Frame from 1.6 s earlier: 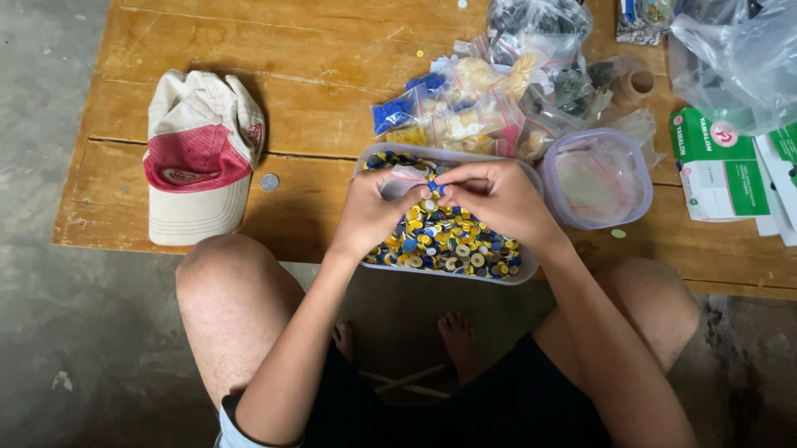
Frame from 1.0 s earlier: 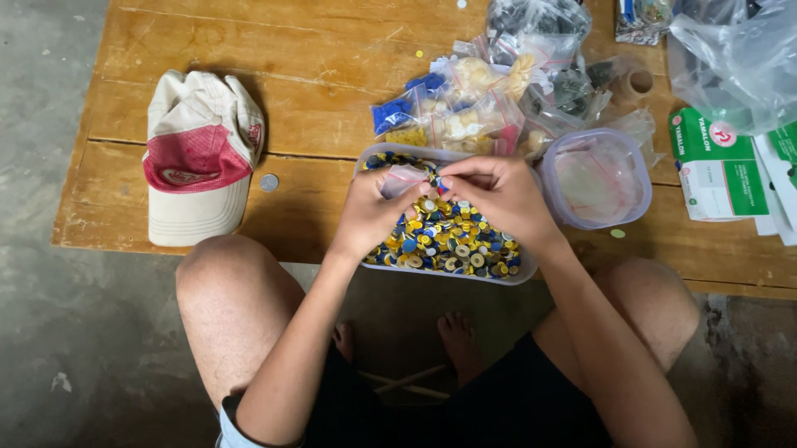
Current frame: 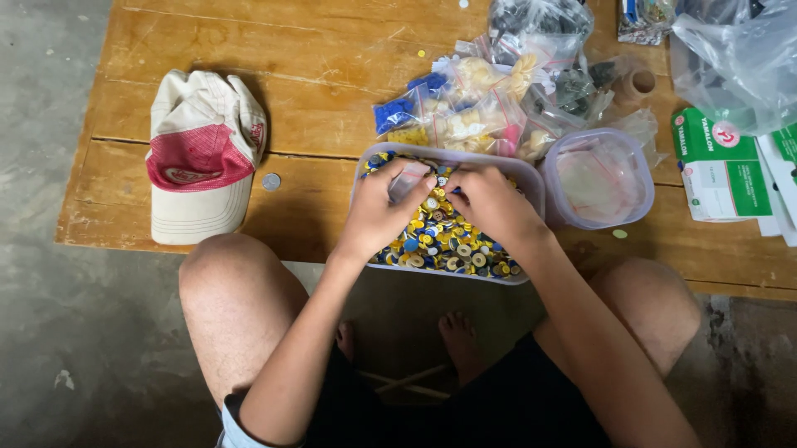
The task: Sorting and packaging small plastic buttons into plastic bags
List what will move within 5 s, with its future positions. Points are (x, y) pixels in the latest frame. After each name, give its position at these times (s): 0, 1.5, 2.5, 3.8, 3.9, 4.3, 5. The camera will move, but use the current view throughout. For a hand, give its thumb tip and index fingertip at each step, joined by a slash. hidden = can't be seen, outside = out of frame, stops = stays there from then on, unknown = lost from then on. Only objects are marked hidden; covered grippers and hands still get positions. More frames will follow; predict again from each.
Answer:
small clear zip bag: (406, 183) (398, 176) (413, 178) (425, 185) (427, 184) (407, 177) (410, 177)
left hand: (432, 179)/(429, 170) (420, 181)/(421, 171) (437, 179)/(425, 159) (449, 202)/(437, 154) (449, 200)/(436, 155) (410, 155)/(420, 151) (439, 177)/(426, 173)
right hand: (450, 193)/(446, 191) (444, 193)/(440, 183) (444, 193)/(444, 192) (460, 171)/(433, 153) (460, 174)/(436, 157) (459, 209)/(452, 207) (468, 197)/(459, 193)

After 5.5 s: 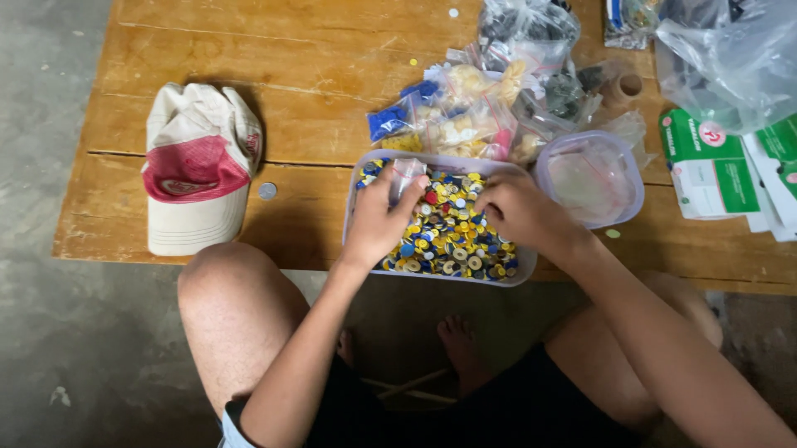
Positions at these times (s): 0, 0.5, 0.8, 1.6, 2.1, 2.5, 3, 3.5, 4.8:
small clear zip bag: (405, 179) (408, 180) (409, 181) (420, 187) (422, 190) (422, 187) (420, 187) (424, 190) (425, 195)
small blue buttons: hidden hidden hidden (453, 193) (447, 201) (448, 203) (498, 214) hidden hidden
left hand: (420, 177)/(417, 180) (423, 180)/(414, 179) (426, 181)/(417, 183) (444, 200)/(439, 186) (436, 201)/(440, 192) (438, 198)/(440, 188) (447, 193)/(428, 177) (450, 199)/(430, 179) (445, 204)/(430, 183)
right hand: (480, 210)/(477, 213) (473, 203)/(476, 207) (472, 192)/(466, 190) (460, 194)/(451, 188) (454, 204)/(449, 193) (456, 211)/(452, 192) (484, 213)/(484, 212) (469, 212)/(467, 207) (468, 209)/(466, 206)

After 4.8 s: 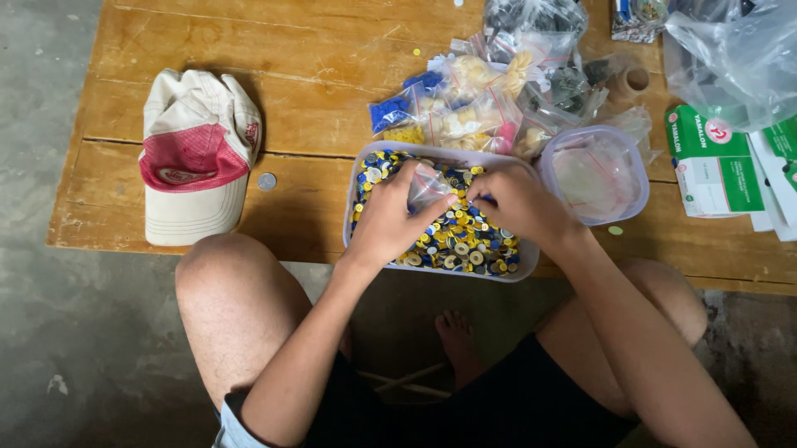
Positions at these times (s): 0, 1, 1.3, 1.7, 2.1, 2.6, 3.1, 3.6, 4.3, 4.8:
small clear zip bag: (427, 188) (420, 182) (430, 187) (431, 187) (429, 183) (402, 171) (420, 201) (418, 201) (418, 202) (423, 209)
left hand: (447, 198)/(432, 176) (449, 195)/(423, 166) (452, 209)/(431, 173) (452, 205)/(431, 169) (453, 194)/(431, 164) (388, 146)/(407, 143) (419, 229)/(436, 177) (417, 215)/(428, 191) (411, 215)/(424, 193) (425, 231)/(434, 197)
right hand: (470, 202)/(468, 199) (464, 181)/(457, 178) (462, 181)/(449, 171) (469, 180)/(441, 156) (453, 173)/(448, 154) (429, 230)/(428, 210) (441, 209)/(440, 207) (443, 198)/(438, 196) (440, 209)/(441, 212) (447, 199)/(452, 200)

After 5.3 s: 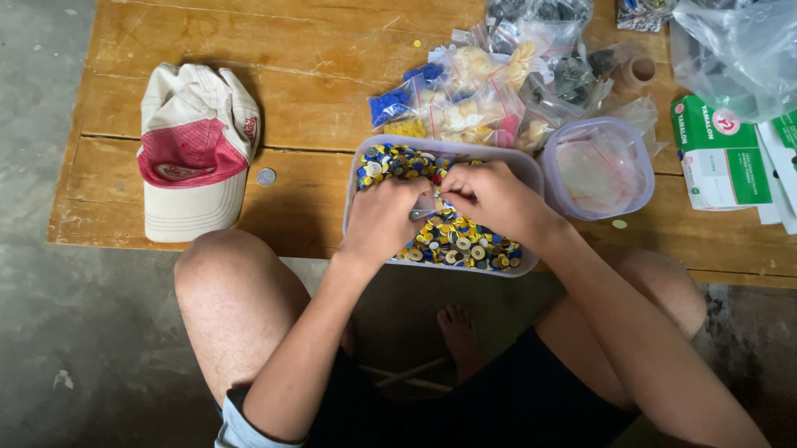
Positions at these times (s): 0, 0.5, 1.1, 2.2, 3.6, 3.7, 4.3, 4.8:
small clear zip bag: (425, 204) (419, 205) (420, 213) (411, 188) (417, 198) (410, 190) (406, 184) (404, 169)
left hand: (420, 219)/(429, 198) (410, 219)/(424, 200) (412, 219)/(420, 211) (430, 186)/(436, 181) (422, 200)/(435, 197) (427, 187)/(439, 184) (430, 175)/(438, 179) (423, 156)/(435, 178)
right hand: (449, 196)/(448, 195) (444, 207)/(438, 207) (434, 216)/(434, 213) (445, 195)/(435, 186) (457, 180)/(449, 169) (451, 186)/(441, 176) (438, 196)/(432, 178) (448, 177)/(443, 165)

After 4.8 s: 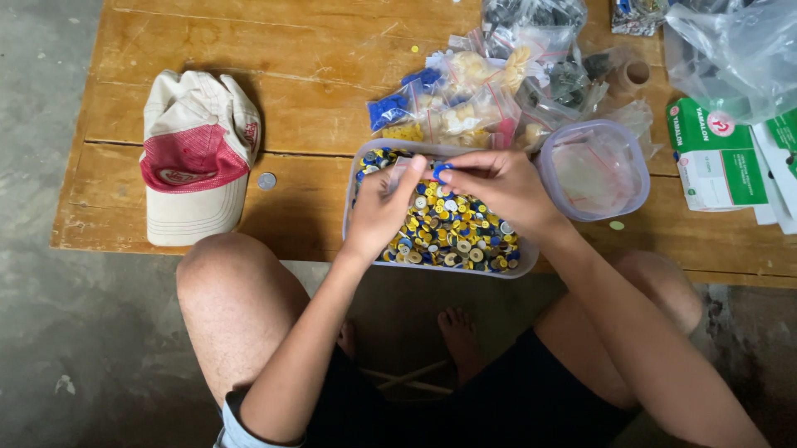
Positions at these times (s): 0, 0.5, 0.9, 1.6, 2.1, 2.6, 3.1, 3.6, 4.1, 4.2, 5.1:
small clear zip bag: (402, 173) (419, 184) (421, 190) (412, 170) (408, 171) (415, 178) (424, 184) (423, 181) (423, 179) (422, 179) (398, 164)
small blue buttons: (442, 172) (456, 163) (444, 179) hidden hidden hidden hidden hidden hidden hidden hidden
left hand: (420, 159)/(433, 182) (453, 193)/(444, 170) (455, 207)/(436, 172) (436, 172)/(428, 151) (436, 174)/(419, 157) (435, 180)/(424, 168) (441, 187)/(432, 176) (440, 187)/(432, 177) (442, 180)/(435, 166) (444, 181)/(433, 166) (411, 155)/(395, 125)
right hand: (445, 180)/(441, 168) (456, 169)/(450, 152) (449, 183)/(430, 162) (465, 164)/(453, 152) (447, 190)/(439, 182) (455, 176)/(448, 165) (452, 170)/(443, 155) (456, 165)/(439, 158) (466, 156)/(445, 151) (465, 155)/(446, 150) (462, 175)/(450, 176)

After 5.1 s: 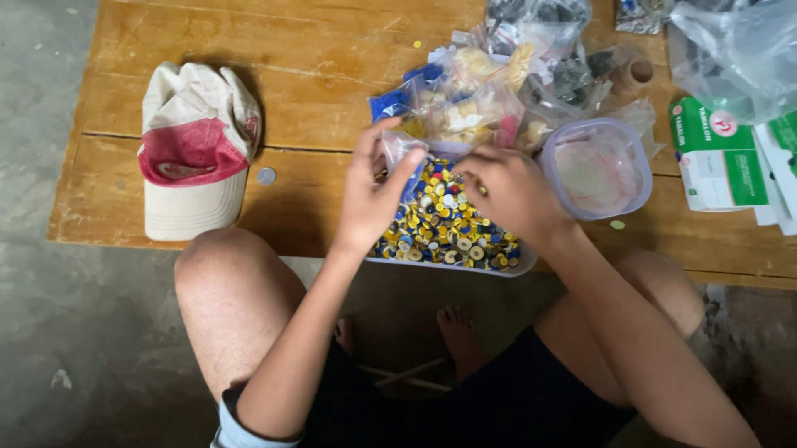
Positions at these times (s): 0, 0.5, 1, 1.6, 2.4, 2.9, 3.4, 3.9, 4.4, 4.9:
small clear zip bag: (403, 161) (394, 163) (389, 154) (392, 156) (403, 167) (415, 178) (402, 161) (409, 170) (395, 178) (401, 210)
left hand: (417, 152)/(401, 122) (402, 140)/(395, 121) (411, 147)/(405, 133) (408, 146)/(409, 136) (433, 179)/(420, 139) (449, 189)/(439, 155) (431, 165)/(425, 138) (428, 166)/(433, 153) (427, 178)/(419, 166) (399, 218)/(402, 223)
right hand: (467, 174)/(455, 174) (428, 188)/(428, 184) (434, 180)/(426, 177) (423, 200)/(411, 200) (446, 175)/(438, 165) (450, 164)/(444, 151) (458, 166)/(448, 165) (463, 221)/(458, 214) (454, 203)/(457, 202) (451, 215)/(453, 212)

